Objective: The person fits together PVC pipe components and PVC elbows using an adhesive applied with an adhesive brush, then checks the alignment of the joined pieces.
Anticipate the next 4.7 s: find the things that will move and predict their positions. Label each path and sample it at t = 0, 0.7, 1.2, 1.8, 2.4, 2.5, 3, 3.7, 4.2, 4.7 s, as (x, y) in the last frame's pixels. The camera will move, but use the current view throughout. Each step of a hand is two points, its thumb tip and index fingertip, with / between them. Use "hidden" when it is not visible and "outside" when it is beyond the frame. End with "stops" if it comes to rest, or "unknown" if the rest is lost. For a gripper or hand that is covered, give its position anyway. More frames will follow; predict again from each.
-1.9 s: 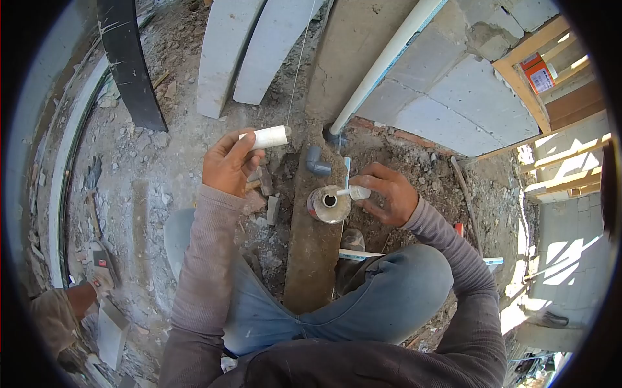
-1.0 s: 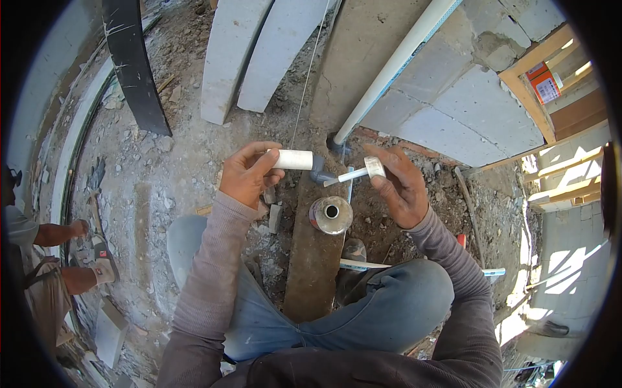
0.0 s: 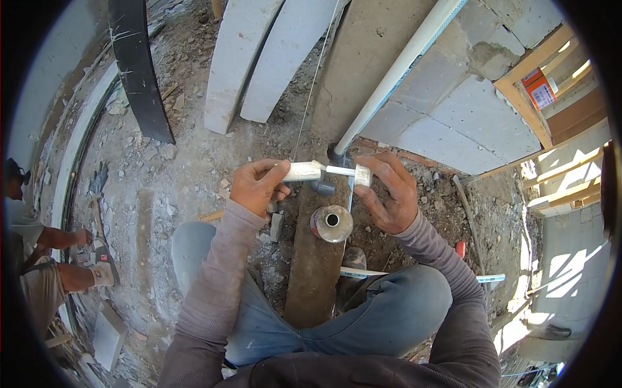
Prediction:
short white PVC pipe piece: (297, 172) (300, 172) (301, 175) (306, 172) (296, 168) (293, 166) (296, 168) (300, 169) (314, 179) (315, 180)
white cap with adhesive brush: (353, 174) (348, 180) (354, 182) (356, 180) (359, 192) (361, 205) (331, 221) (334, 219) (368, 169) (366, 166)
left hand: (286, 162)/(288, 166) (289, 162)/(290, 166) (289, 159)/(291, 166) (293, 166)/(294, 167) (281, 159)/(286, 172) (279, 157)/(283, 170) (281, 157)/(284, 170) (285, 158)/(288, 171) (299, 162)/(303, 176) (302, 163)/(305, 175)
right hand: (358, 187)/(361, 159) (355, 193)/(358, 165) (358, 197)/(362, 170) (360, 196)/(364, 169) (366, 207)/(367, 183) (369, 215)/(367, 192) (340, 229)/(326, 214) (338, 229)/(334, 207) (381, 178)/(378, 155) (376, 175)/(378, 149)

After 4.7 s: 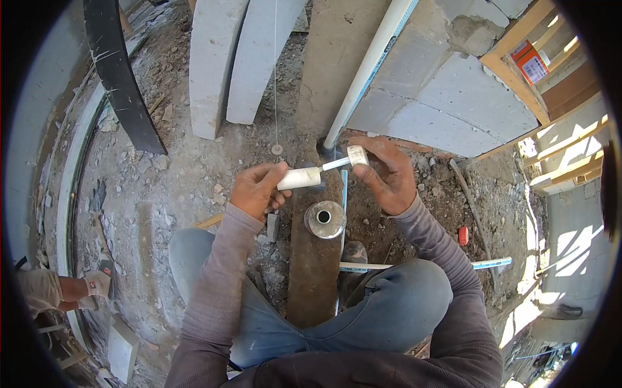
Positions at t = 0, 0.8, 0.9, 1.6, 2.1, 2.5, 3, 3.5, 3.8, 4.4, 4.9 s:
short white PVC pipe piece: (297, 178) (305, 173) (305, 175) (275, 161) (267, 162) (261, 167) (278, 253) (263, 280) (264, 281) (263, 279) (330, 236)
white cap with adhesive brush: (348, 159) (358, 151) (355, 152) (326, 217) stops
grey PVC elbow: (319, 186) (319, 186) (319, 186) (319, 186) (314, 180) (353, 166) (434, 304) (363, 379) (348, 371) (341, 365) (412, 290)
left hand: (281, 163)/(287, 174) (296, 185)/(294, 165) (295, 186)/(294, 165) (268, 174)/(262, 155) (255, 171)/(254, 154) (243, 180)/(247, 161) (264, 273)/(256, 238) (254, 299)/(245, 266) (253, 298)/(248, 267) (255, 292)/(253, 264) (318, 237)/(323, 220)
right hand: (357, 168)/(357, 141) (364, 160)/(363, 135) (364, 160)/(364, 135) (333, 220)/(318, 203) (312, 175)/(301, 173) (344, 184)/(345, 165) (397, 263)/(385, 213) (376, 286)/(376, 255) (362, 282)/(364, 256) (349, 281)/(353, 257) (394, 235)/(385, 232)

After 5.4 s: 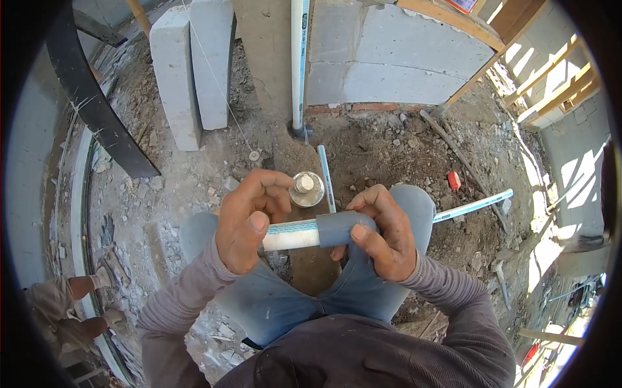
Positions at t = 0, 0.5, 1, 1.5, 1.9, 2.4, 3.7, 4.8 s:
short white PVC pipe piece: (291, 235) (291, 302) (295, 319) (305, 336) (303, 347) (293, 313) (320, 353) hidden
grey PVC elbow: (344, 229) (322, 294) (320, 314) (322, 332) (312, 342) (302, 321) (378, 356) hidden
left hand: (273, 216)/(289, 187) (272, 269)/(317, 235) (277, 297)/(336, 269) (288, 327)/(343, 302) (284, 335)/(343, 300) (265, 268)/(332, 257) (326, 379)/(368, 324) (323, 370)/(351, 361)
right hand: (356, 226)/(356, 209) (334, 312)/(337, 281) (332, 328)/(335, 300) (334, 349)/(337, 324) (330, 359)/(333, 331) (326, 322)/(327, 293) (335, 364)/(319, 338) (328, 379)/(320, 365)

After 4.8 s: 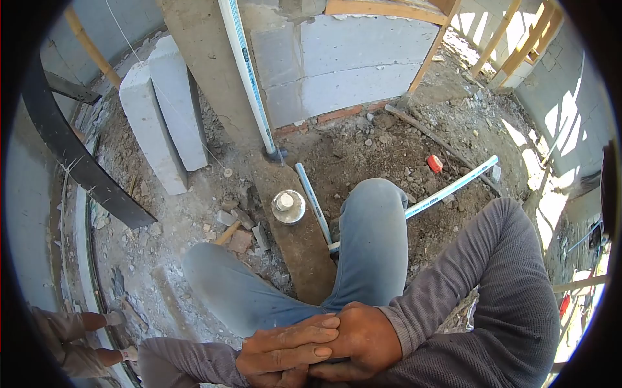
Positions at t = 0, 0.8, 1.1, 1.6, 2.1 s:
short white PVC pipe piece: hidden (266, 235) (250, 186) (297, 147) (288, 152)
grey PVC elbow: hidden (315, 227) (320, 188) (316, 143) (304, 150)
left hand: (303, 360)/(327, 349) (279, 243)/(273, 212) (263, 196)/(260, 157) (251, 188)/(240, 158) (290, 155)/(288, 148)
right hand: (318, 372)/(306, 358) (299, 197)/(293, 212) (316, 163)/(295, 172) (315, 137)/(315, 140) (306, 145)/(310, 147)

